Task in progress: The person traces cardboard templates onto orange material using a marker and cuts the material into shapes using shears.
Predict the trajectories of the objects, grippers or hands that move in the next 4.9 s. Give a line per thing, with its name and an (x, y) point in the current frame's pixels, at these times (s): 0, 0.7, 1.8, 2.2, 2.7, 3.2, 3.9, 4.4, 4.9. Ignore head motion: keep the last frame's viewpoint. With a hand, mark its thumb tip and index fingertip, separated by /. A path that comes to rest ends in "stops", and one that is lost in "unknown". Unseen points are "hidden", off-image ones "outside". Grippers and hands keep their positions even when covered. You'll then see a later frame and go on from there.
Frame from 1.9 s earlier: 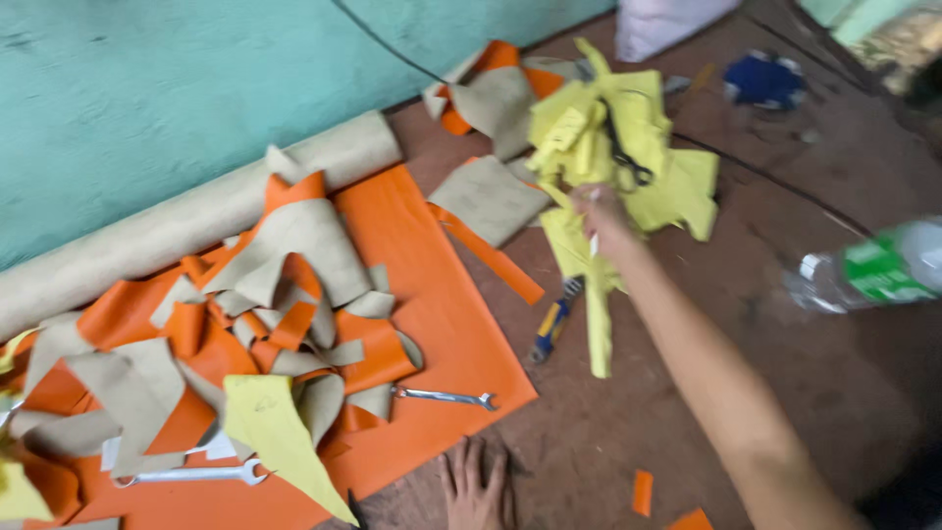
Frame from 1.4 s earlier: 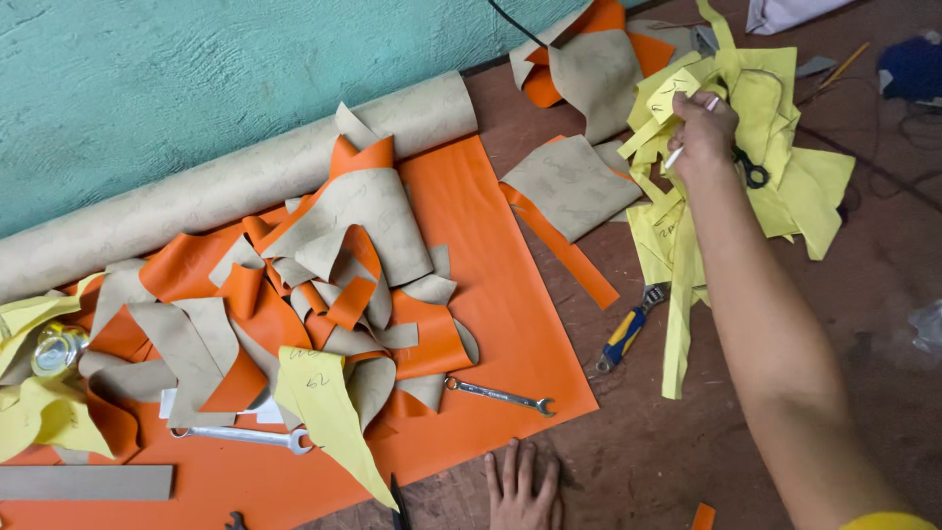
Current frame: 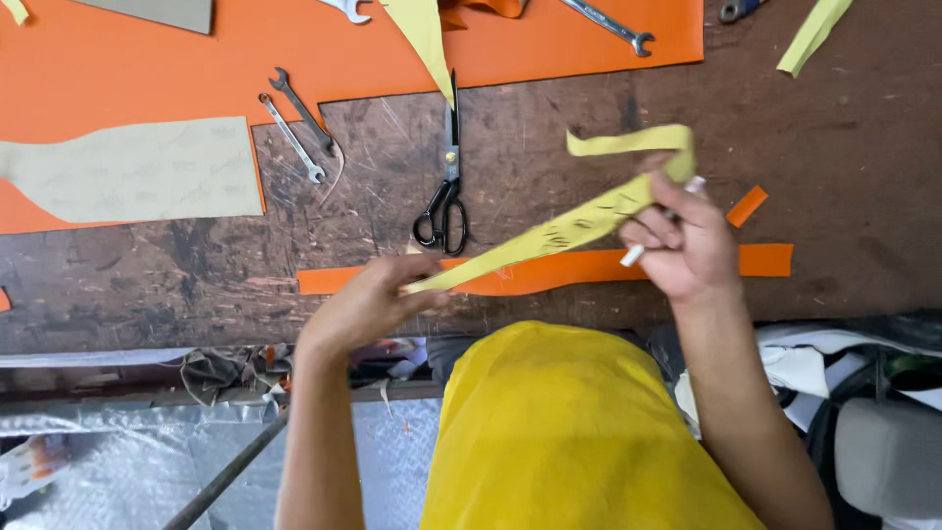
yellow template strip with writing: (577, 225) (513, 284) (516, 291) (515, 289) (509, 291) (510, 290) (513, 289) (455, 274) (455, 274)
white marker: (661, 224) (711, 302) (688, 323) (685, 322) (675, 324) (676, 323) (684, 326) (594, 160) (528, 196)
short yellow strip: (505, 187) outside outside outside outside outside outside hidden hidden
left hand: (449, 299)/(446, 289) (331, 297)/(321, 287) (423, 317)/(400, 289) (367, 311)/(337, 292) (363, 310)/(328, 292) (364, 312)/(328, 293) (363, 310)/(324, 293) (349, 195)/(317, 163) (294, 155)/(276, 130)
right hand: (664, 183)/(657, 174) (690, 268)/(697, 263) (663, 313)/(672, 284) (662, 313)/(672, 283) (652, 316)/(663, 287) (653, 316)/(667, 286) (661, 316)/(679, 288) (603, 182)/(597, 163) (562, 141)/(569, 118)

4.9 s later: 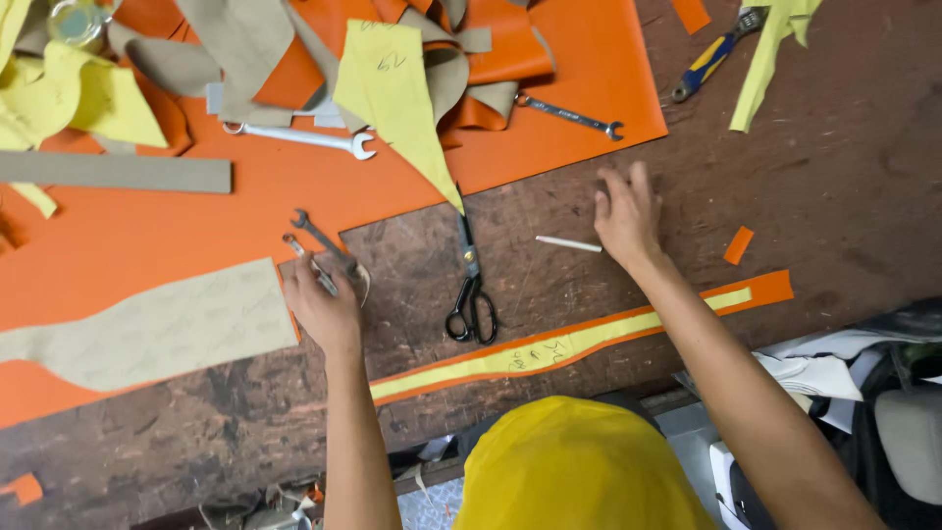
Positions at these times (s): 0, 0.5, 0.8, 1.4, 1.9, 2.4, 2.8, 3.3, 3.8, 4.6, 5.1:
yellow template strip with writing: (542, 353) (542, 353) (542, 353) (542, 353) (542, 353) (542, 353) (542, 353) (542, 353) (542, 353) (542, 353) (624, 336)
long orange strip with beige backing: (580, 353) (580, 353) (580, 353) (580, 353) (580, 353) (580, 353) (573, 331) (579, 331) (584, 334) (587, 339) (645, 347)
large black shears: (471, 261) (433, 262) (383, 269) (586, 334) (849, 336) (807, 381) (772, 353) (773, 348) (778, 342) (810, 339) (849, 289)
square orange offcut: hidden hidden hidden hidden hidden hidden hidden hidden (808, 265) (879, 260) outside
left hand: (336, 274)/(313, 255) (436, 250)/(407, 221) (384, 252)/(364, 232) (607, 294)/(608, 269) (882, 298)/(880, 292) (759, 295)/(776, 284) (744, 291)/(762, 275) (742, 291)/(761, 274) (740, 295)/(760, 276) (736, 297)/(757, 279) (802, 286)/(799, 264)
right hand: (599, 198)/(601, 176) (547, 290)/(544, 279) (558, 326)/(556, 313) (655, 357)/(614, 357) outside/(887, 423) (863, 446)/(822, 423) (811, 414)/(786, 393) (807, 405)/(785, 384) (811, 396)/(789, 374) (828, 393)/(808, 373) (905, 339)/(873, 317)

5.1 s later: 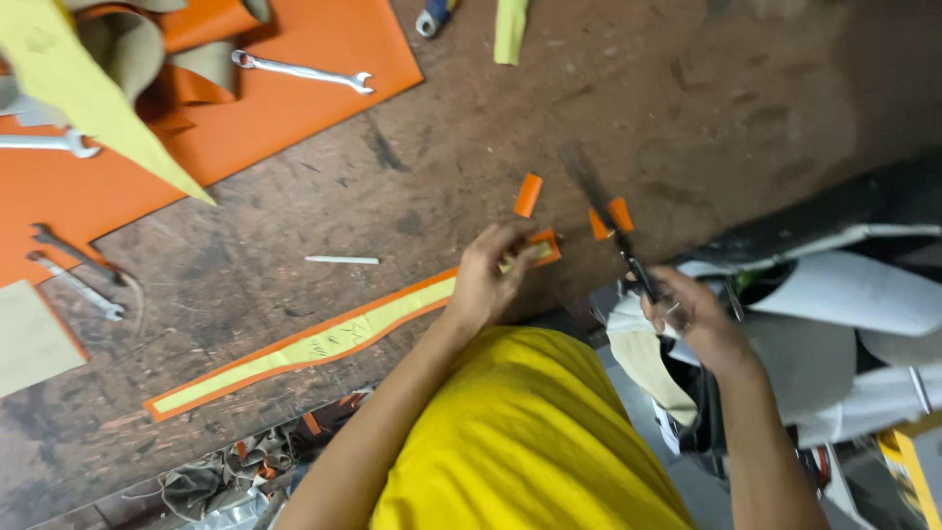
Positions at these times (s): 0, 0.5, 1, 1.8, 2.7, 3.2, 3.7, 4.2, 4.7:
yellow template strip with writing: (346, 336) (345, 300) (361, 313) (356, 310) (350, 332) (367, 226) outside outside outside
long orange strip with beige backing: (362, 344) (363, 311) (377, 326) (417, 302) stops
large black shears: (621, 240) (564, 206) (620, 90) (656, 76) stops
blue and yellow handled wrench: (436, 15) (436, 15) (436, 15) (436, 15) (436, 15) (436, 15) (436, 15) outside outside
left hand: (532, 255)/(530, 230) (466, 173)/(471, 185) (485, 255)/(494, 231) (422, 206)/(420, 191) (341, 337)/(313, 324) (349, 217)/(311, 182) (420, 198)/(395, 165) (426, 211)/(418, 188) (429, 222)/(430, 204)
right hand: (658, 292)/(645, 268) (608, 281)/(623, 223) (634, 169)/(660, 120) (589, 194)/(593, 172) (477, 257)/(466, 245) (359, 202)/(348, 196) outside outside outside

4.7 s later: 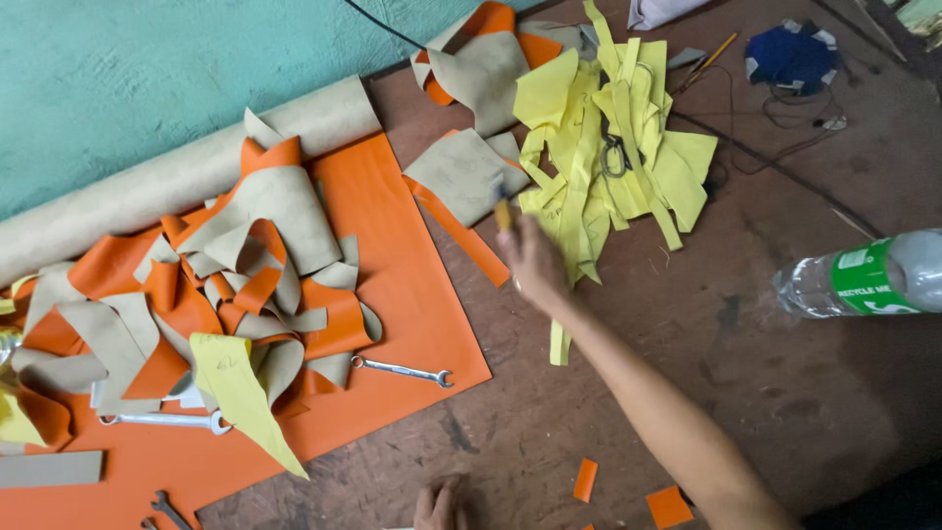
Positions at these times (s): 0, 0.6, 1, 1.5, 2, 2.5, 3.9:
blue and yellow handled wrench: (505, 216) (582, 111) hidden hidden hidden hidden hidden
left hand: (452, 494)/(457, 476) (464, 493)/(465, 487) outside/(418, 522) outside outside outside outside
right hand: (508, 230)/(517, 229) (573, 143)/(595, 146) (641, 285)/(637, 282) outside outside outside/(281, 517) outside

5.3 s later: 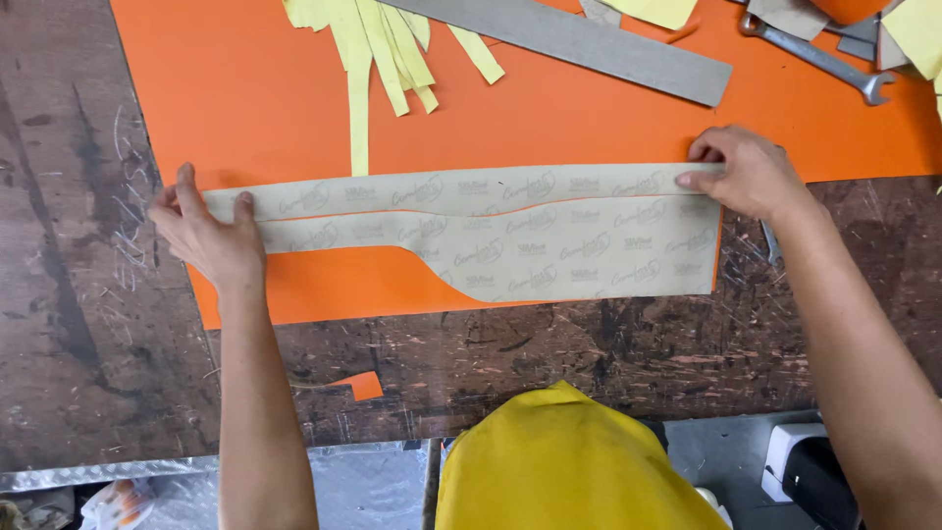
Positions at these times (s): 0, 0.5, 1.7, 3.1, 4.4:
long orange strip with beige backing: (456, 191) (456, 199) (481, 201) (470, 205) (462, 207)
wide curved beige material piece: (508, 253) (486, 258) (509, 262) (499, 265) (485, 267)
left hand: (246, 204)/(191, 170) (375, 188)/(363, 144) (363, 253)/(340, 219) (462, 270)/(451, 223) (391, 257)/(375, 223)
right hand: (686, 176)/(705, 148) (684, 261)/(695, 237) (658, 243)/(686, 199) (666, 222)/(689, 183) (705, 220)/(723, 185)

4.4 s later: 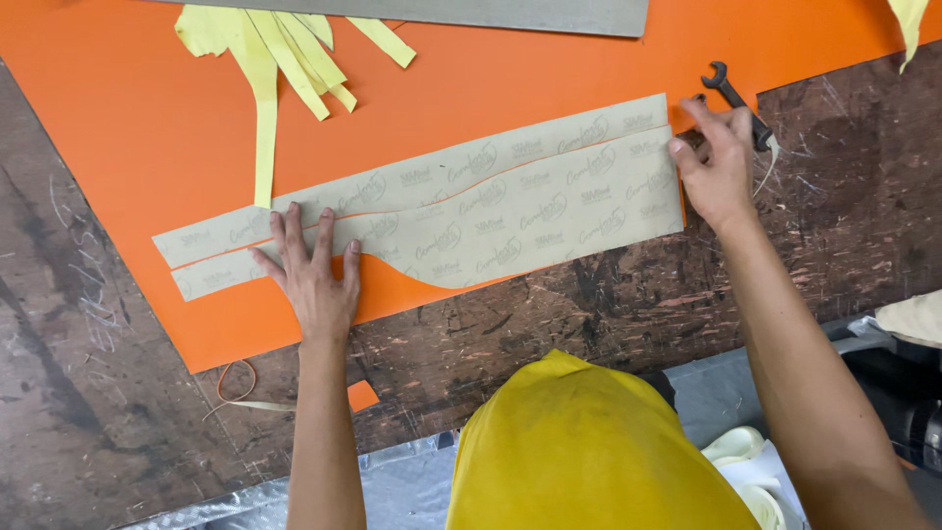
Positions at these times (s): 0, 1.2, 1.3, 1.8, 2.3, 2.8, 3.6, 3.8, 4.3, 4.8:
long orange strip with beige backing: (419, 180) (414, 180) (420, 180) (426, 179) (431, 178) (435, 172) (395, 183) stops
wide curved beige material piece: (456, 238) (450, 242) (458, 241) (463, 240) (469, 239) (472, 236) (439, 238) (437, 244) (444, 245) (446, 245)
small silver wrench: (707, 158) (707, 158) hidden hidden hidden hidden (716, 130) (716, 152) (727, 148) (727, 148)
left hand: (354, 244)/(331, 213) (404, 243)/(379, 202) (387, 243)/(360, 202) (272, 252)/(240, 225) (249, 266)/(192, 224) (204, 259)/(171, 232) (341, 322)/(308, 303) (421, 289)/(385, 256) (432, 287)/(394, 256) (431, 288)/(392, 257)
right hand: (673, 147)/(686, 106) (622, 166)/(641, 117) (623, 164)/(642, 117) (630, 166)/(649, 123) (636, 167)/(653, 125) (654, 165)/(673, 120) (720, 160)/(728, 149) (729, 172)/(736, 157) (660, 214)/(676, 209) (668, 212)/(678, 209)

